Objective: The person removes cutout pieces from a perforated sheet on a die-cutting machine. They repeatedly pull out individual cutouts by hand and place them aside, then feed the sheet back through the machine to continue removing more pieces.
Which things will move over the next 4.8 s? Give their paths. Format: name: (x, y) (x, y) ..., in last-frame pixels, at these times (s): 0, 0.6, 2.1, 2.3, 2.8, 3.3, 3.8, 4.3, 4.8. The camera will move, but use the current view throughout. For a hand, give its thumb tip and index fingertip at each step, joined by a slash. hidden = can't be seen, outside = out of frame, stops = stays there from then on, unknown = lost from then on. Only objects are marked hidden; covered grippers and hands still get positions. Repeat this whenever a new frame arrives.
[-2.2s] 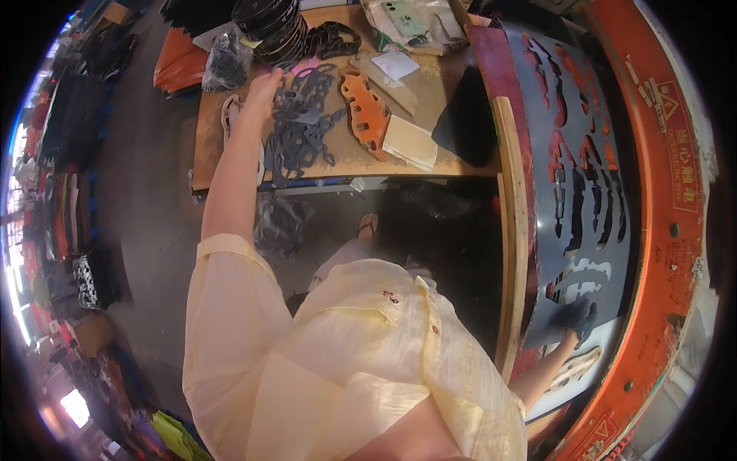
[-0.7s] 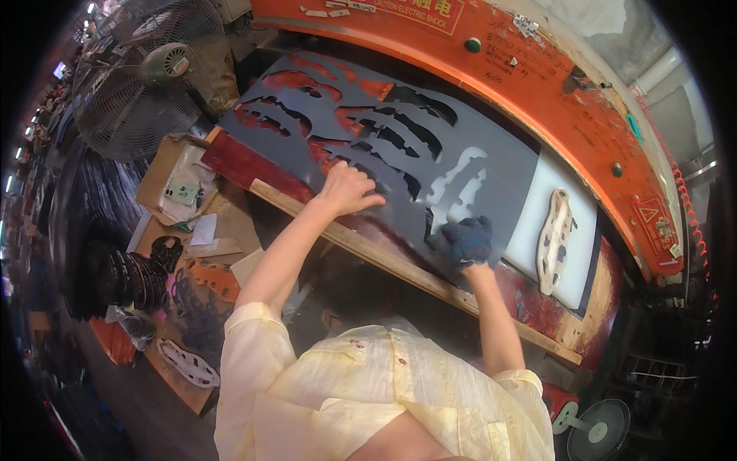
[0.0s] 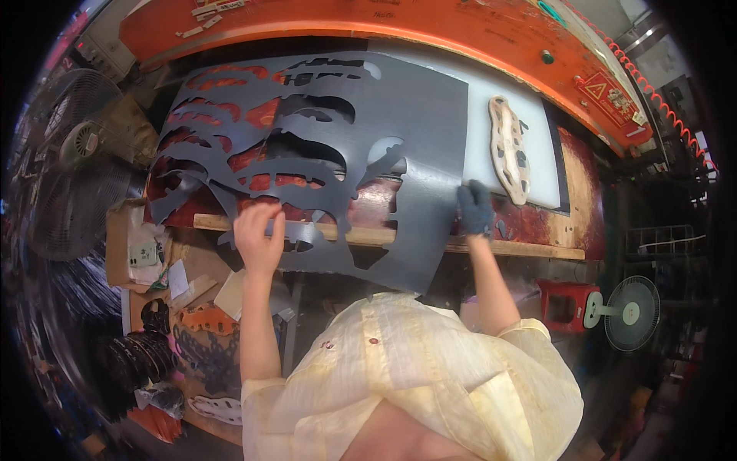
large gray perforated sheet: (328, 161) (325, 145) (316, 159) (317, 157) (314, 150) (310, 148) (311, 150) (310, 152) (314, 142)
beige oblong cutting die: (508, 150) (508, 150) (509, 146) (481, 128) (394, 88) (396, 103) stops
red sliding press table with wooden rail: (374, 219) (374, 219) (374, 219) (374, 219) (374, 219) (374, 219) (374, 219) (368, 219) (375, 204)
left hand: (283, 218)/(277, 209) (254, 118)/(264, 101) (307, 142)/(304, 150) (312, 145)/(306, 152) (316, 137)/(309, 144) (305, 117)/(299, 124) (321, 200)/(313, 182) (356, 244)/(336, 222) (351, 231)/(334, 208)
right hand: (460, 190)/(468, 182) (445, 160)/(451, 169) (499, 152)/(513, 142) (481, 147)/(492, 126) (375, 122)/(398, 94) (407, 176)/(423, 154) (424, 128)/(434, 129) (470, 153)/(477, 152) (454, 156)/(463, 149)

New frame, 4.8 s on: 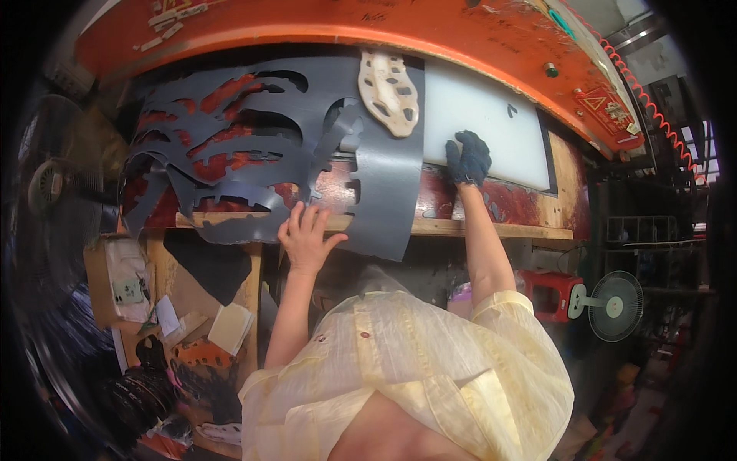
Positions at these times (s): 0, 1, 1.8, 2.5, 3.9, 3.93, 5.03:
large gray perforated sheet: (297, 138) (315, 94) (304, 95) (292, 134) (306, 148) stops
beige oblong cutting die: (387, 88) hidden hidden (384, 76) (502, 162) stops
red sliding press table with wooden rail: (368, 202) (385, 124) (383, 113) (364, 184) (371, 224) stops
left hand: (346, 234)/(324, 211) (344, 136)/(328, 116) (357, 125)/(336, 111) (350, 194)/(332, 189) (373, 192)/(363, 163) (373, 193)/(362, 164) (386, 108)/(392, 105)
right hand: (450, 144)/(459, 137) (451, 218)/(450, 221) (425, 226)/(421, 230) (380, 109)/(416, 80) (387, 166)/(391, 137) (386, 163)/(390, 138) (445, 124)/(436, 127)

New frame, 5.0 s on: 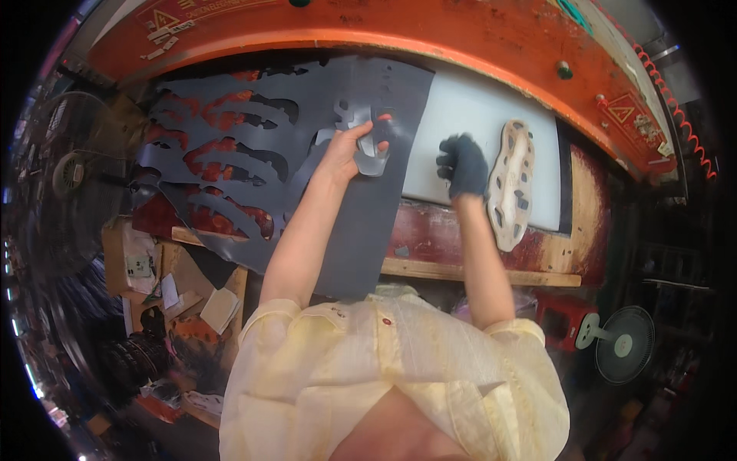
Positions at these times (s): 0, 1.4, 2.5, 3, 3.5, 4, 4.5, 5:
large gray perforated sheet: (302, 156) (294, 156) (291, 157) (296, 151) (266, 147) (275, 133) (239, 138) (261, 134)
gray cutout piece with holes: (365, 124) (381, 116) (371, 102) (374, 109) (372, 102) (341, 105) (351, 118) (352, 100)
left hand: (373, 120)/(383, 115) (355, 112)/(348, 101) (376, 107)/(382, 109) (409, 139)/(393, 157) (410, 138)/(406, 148) (386, 132)/(383, 142) (385, 194)/(378, 183) (334, 135)/(339, 114)
right hand: (441, 138)/(432, 141) (413, 108)/(401, 105) (416, 111)/(407, 115) (414, 135)/(415, 135) (417, 132)/(425, 123) (417, 120)/(426, 110) (410, 96)/(399, 98) (371, 102)/(373, 92)

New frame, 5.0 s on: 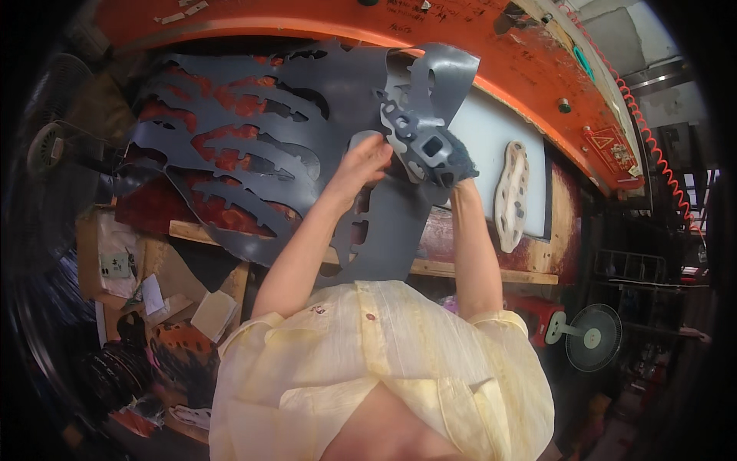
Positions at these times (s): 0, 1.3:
gray cutout piece with holes: (415, 133) (301, 227)
left hand: (407, 160)/(400, 143) (300, 240)/(312, 255)
right hand: (424, 136)/(423, 128) (402, 128)/(409, 128)

